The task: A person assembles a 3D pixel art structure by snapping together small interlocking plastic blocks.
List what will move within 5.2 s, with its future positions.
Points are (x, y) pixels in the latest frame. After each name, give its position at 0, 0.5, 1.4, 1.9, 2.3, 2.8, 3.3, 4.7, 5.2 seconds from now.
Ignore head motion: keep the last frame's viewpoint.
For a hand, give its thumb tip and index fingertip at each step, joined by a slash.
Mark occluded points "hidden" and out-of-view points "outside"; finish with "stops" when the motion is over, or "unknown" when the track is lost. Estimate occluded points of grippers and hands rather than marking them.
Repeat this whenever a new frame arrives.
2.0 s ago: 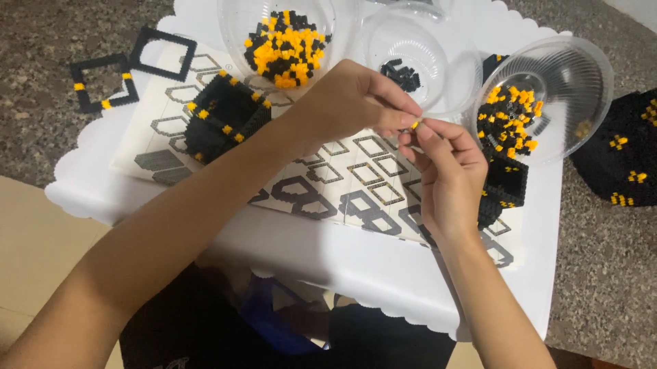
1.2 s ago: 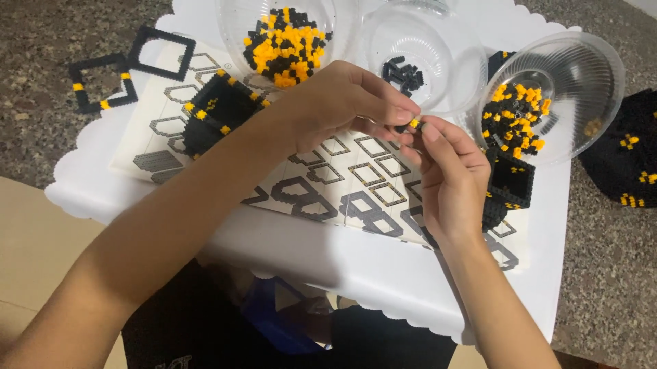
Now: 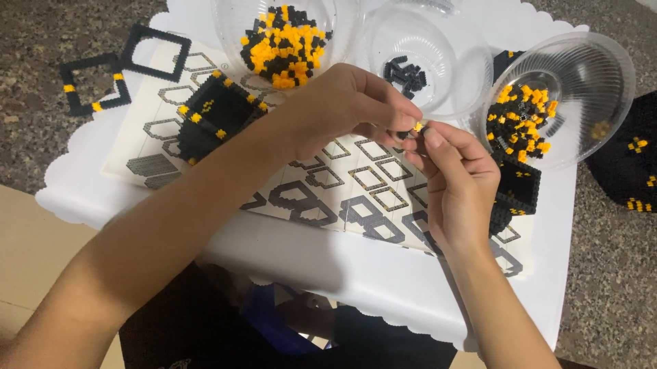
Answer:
black and yellow block corner piece: (415, 129) (417, 130) (376, 158) (373, 159) (370, 163) (371, 163) (372, 160) (374, 157) (373, 153)
small white plastic hammer: hidden hidden (368, 138) (357, 143) (371, 146) (370, 153) (375, 134) (375, 124) hidden
left hand: (414, 124)/(416, 124) (414, 125)/(416, 123) (335, 168)/(345, 145) (329, 149)/(338, 149) (346, 155)/(355, 152) (343, 154)/(350, 157) (349, 147)/(355, 142) (343, 144)/(353, 132) (324, 147)/(328, 131)
right hand: (431, 136)/(427, 126) (428, 140)/(429, 129) (391, 170)/(387, 153) (386, 168)/(386, 150) (388, 172)/(384, 155) (388, 170)/(385, 152) (385, 171)/(386, 153) (398, 168)/(393, 152) (399, 161)/(398, 136)

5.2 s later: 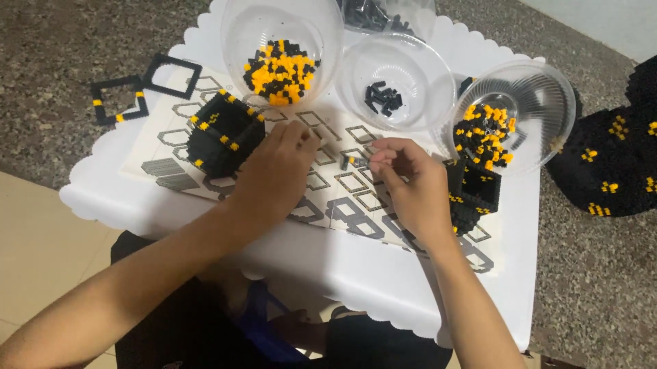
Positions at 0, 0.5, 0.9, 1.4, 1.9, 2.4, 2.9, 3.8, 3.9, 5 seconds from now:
black and yellow block corner piece: (354, 161) (434, 109) (430, 118) (426, 125) (419, 126) (414, 125) (409, 127) (441, 122) (449, 123) (416, 138)
clear plastic bowl of black blocks: (395, 82) (395, 82) (395, 82) (388, 72) (374, 86) (374, 84) (378, 84) (389, 72) stops
long black block: hidden hidden hidden hidden hidden hidden (374, 133) hidden hidden (392, 137)
left hand: (312, 156)/(316, 143) (415, 101)/(426, 103) (410, 108)/(417, 113) (387, 110)/(392, 99) (360, 117)/(372, 126) (346, 122)/(361, 129) (351, 124)/(361, 137) (364, 96)/(380, 94) (363, 94)/(377, 90) (390, 147)/(396, 132)
right hand: (377, 167)/(374, 146) (442, 132)/(448, 108) (439, 127)/(440, 117) (429, 129)/(431, 121) (422, 130)/(422, 124) (415, 130)/(415, 123) (409, 132)/(411, 124) (445, 129)/(445, 123) (454, 127)/(452, 122) (402, 145)/(411, 121)

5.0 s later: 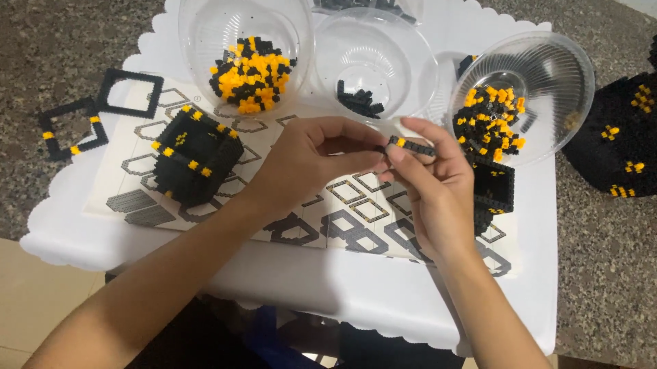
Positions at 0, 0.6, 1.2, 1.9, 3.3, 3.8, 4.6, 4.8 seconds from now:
black and yellow block corner piece: (410, 146) (400, 140) (390, 144) (391, 141) (389, 142) (365, 164) (365, 170) (363, 173)
small white plastic hammer: hidden hidden hidden hidden hidden (341, 149) (369, 146) (367, 158)
left hand: (379, 163)/(385, 142) (368, 148)/(376, 135) (372, 157)/(377, 135) (372, 157)/(373, 124) (370, 151)/(369, 135) (335, 149)/(333, 144) (351, 156)/(360, 146) (347, 167)/(359, 158)
right hand: (394, 154)/(403, 123) (405, 147)/(405, 131) (398, 149)/(400, 128) (398, 152)/(403, 125) (396, 155)/(397, 129) (366, 163)/(363, 149) (352, 197)/(357, 159) (346, 198)/(354, 156)

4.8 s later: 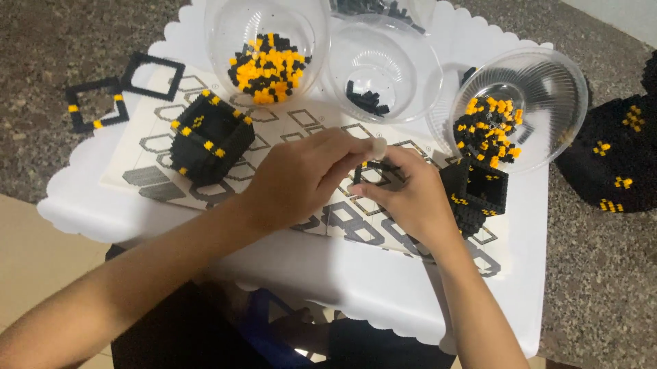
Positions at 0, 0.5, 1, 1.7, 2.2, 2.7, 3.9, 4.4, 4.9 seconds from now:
black and yellow block corner piece: (370, 166) (370, 166) (369, 173) (370, 164) (374, 167) (372, 169) (372, 168) (422, 136) (396, 100)
small white plastic hammer: (376, 149) (368, 155) (372, 162) (375, 142) (362, 173) (386, 155) (349, 146) stops
left hand: (357, 155)/(368, 149) (356, 160)/(359, 161) (357, 164)/(355, 166) (363, 146)/(363, 149) (349, 171)/(349, 170) (370, 156)/(365, 158) (330, 152)/(336, 142) (428, 115)/(433, 110) (397, 80)/(401, 84)
right hand: (352, 188)/(362, 150) (354, 189)/(365, 151) (351, 191)/(363, 151) (353, 190)/(365, 150) (350, 192)/(364, 143) (353, 191)/(369, 151) (356, 186)/(368, 139) (401, 143)/(447, 95) (470, 123)/(469, 115)

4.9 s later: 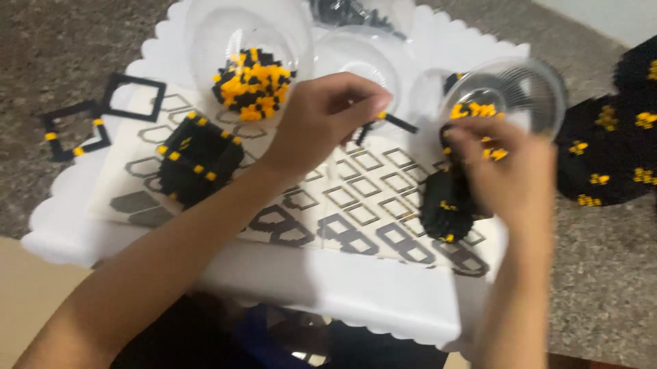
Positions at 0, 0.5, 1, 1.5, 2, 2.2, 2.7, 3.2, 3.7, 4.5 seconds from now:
black and yellow block corner piece: (384, 120) (386, 121) (383, 120) (401, 149) (388, 145) (384, 140) (409, 119) (414, 125) (431, 123) (430, 121)
tiny black block: hidden hidden (469, 129) (411, 136) (390, 118) (386, 113) (385, 111) (384, 110) (389, 115) (398, 122)
left hand: (384, 102)/(387, 104) (386, 103)/(389, 107) (384, 104)/(389, 105) (397, 129)/(407, 122) (388, 125)/(392, 127) (387, 120)/(382, 132) (378, 101)/(375, 102) (382, 118)/(386, 109) (388, 126)/(396, 111) (389, 130)/(399, 107)
right hand: (455, 135)/(454, 126) (471, 146)/(461, 132) (476, 135)/(484, 109) (421, 140)/(426, 112) (398, 130)/(422, 95) (392, 133)/(420, 92) (414, 132)/(412, 120) (406, 138)/(419, 109) (426, 128)/(441, 116) (427, 128)/(438, 105)

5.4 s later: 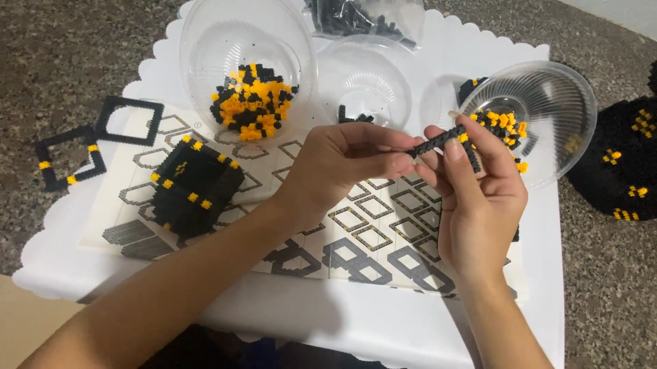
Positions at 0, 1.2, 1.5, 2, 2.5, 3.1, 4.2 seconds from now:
black and yellow block corner piece: (452, 137) (449, 142) (447, 145) (446, 147) (441, 152) (440, 153) (417, 154)
left hand: (406, 165)/(414, 142) (402, 163)/(407, 143) (405, 166)/(409, 145) (403, 167)/(408, 149) (405, 172)/(409, 150) (406, 178)/(395, 164) (396, 164)/(408, 145)
right hand: (451, 148)/(462, 119) (447, 153)/(460, 125) (447, 152)/(459, 131) (447, 152)/(460, 134) (443, 158)/(454, 141) (443, 157)/(454, 138) (431, 153)/(429, 140)

